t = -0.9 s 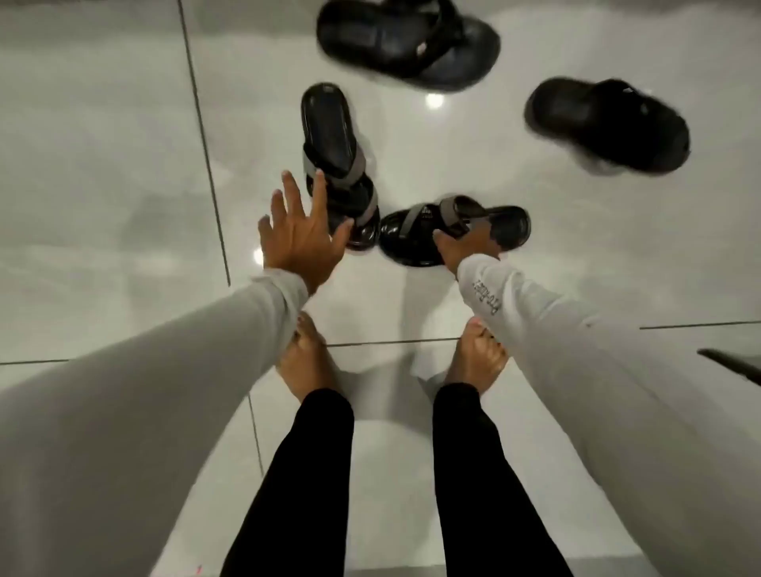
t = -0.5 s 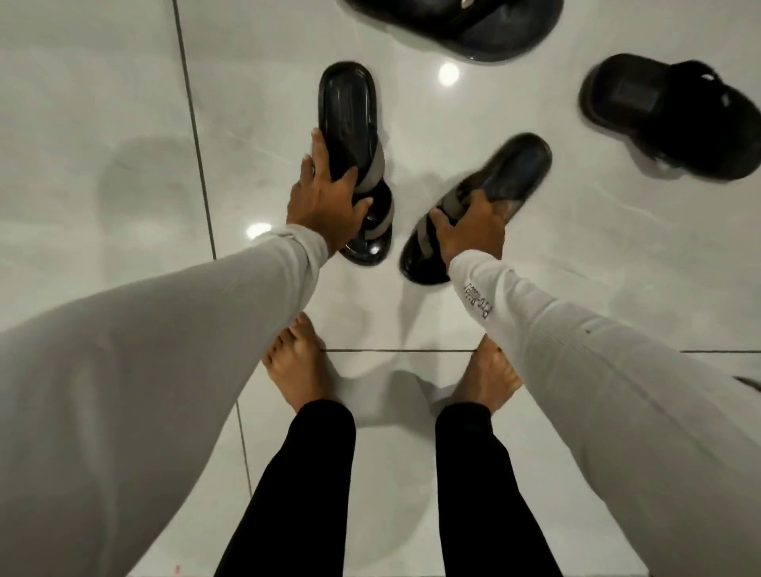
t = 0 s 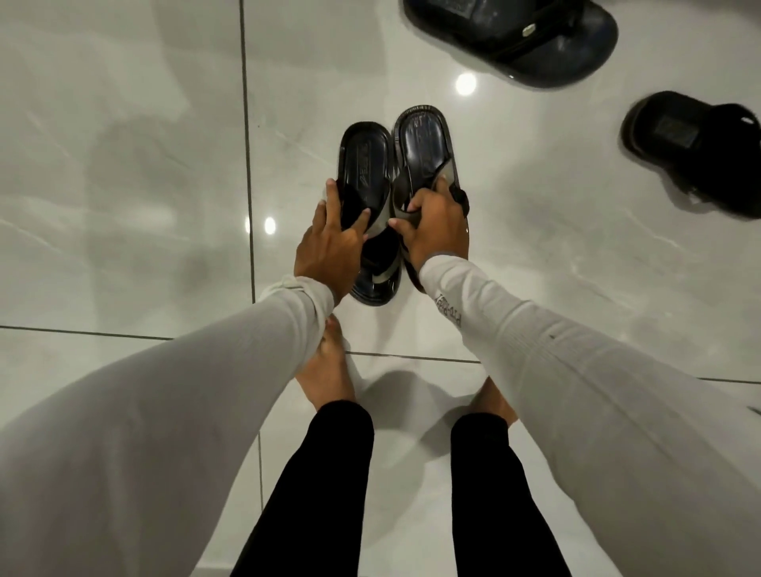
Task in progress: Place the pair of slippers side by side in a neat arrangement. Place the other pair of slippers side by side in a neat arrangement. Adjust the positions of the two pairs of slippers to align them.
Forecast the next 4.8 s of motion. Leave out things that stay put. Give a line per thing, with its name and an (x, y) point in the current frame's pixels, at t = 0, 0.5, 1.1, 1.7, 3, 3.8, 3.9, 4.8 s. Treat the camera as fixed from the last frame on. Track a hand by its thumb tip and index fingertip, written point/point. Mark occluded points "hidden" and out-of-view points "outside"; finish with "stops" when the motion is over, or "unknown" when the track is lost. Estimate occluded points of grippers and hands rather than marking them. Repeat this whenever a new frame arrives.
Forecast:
black sandal with grey straps: (369, 212) (308, 194) (318, 189) stops
black sandal with grey straps: (428, 196) (371, 185) (395, 188) stops
black flip-flop: (514, 30) (514, 30) (514, 30) (551, 100) outside stops
black flip-flop: (704, 152) (704, 152) (704, 152) (690, 194) (683, 213) outside stops
left hand: (356, 241)/(362, 207) (303, 225)/(303, 184) (465, 125)/(443, 77) (570, 164)/(589, 101) (595, 237)/(569, 187) (670, 182)/(646, 131) (695, 177)/(673, 124) (621, 173)/(600, 110)
right hand: (396, 221)/(412, 213) (346, 202)/(362, 175) (625, 200)/(664, 145) (711, 257)/(727, 219) (634, 285)/(657, 226) (685, 213)/(724, 149) (723, 203)/outside (695, 186)/(748, 106)

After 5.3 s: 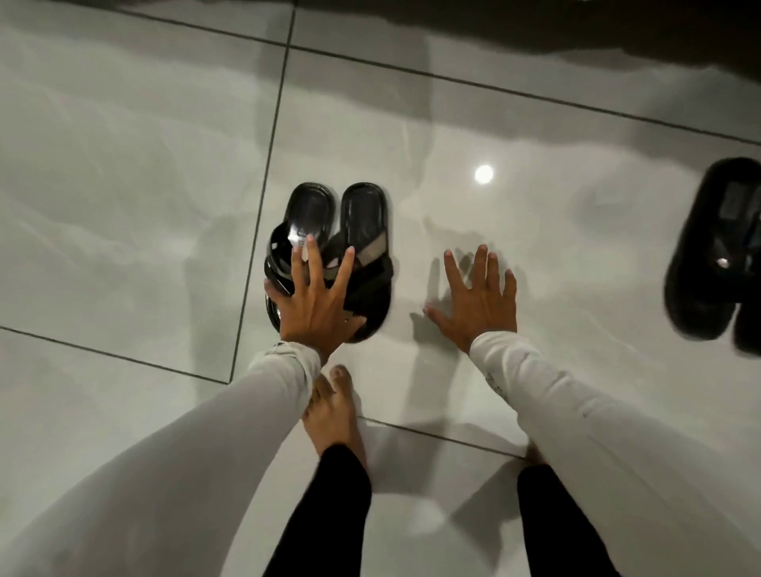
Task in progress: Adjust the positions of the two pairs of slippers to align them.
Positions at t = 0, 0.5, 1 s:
black sandal with grey straps: (300, 257) (301, 229) (309, 161)
black sandal with grey straps: (365, 262) (371, 240) (377, 179)
left hand: (365, 321)/(347, 250) (359, 289)/(352, 212) (362, 229)/(360, 146)
right hand: (426, 306)/(453, 250) (412, 266)/(441, 217) (427, 247)/(461, 197)

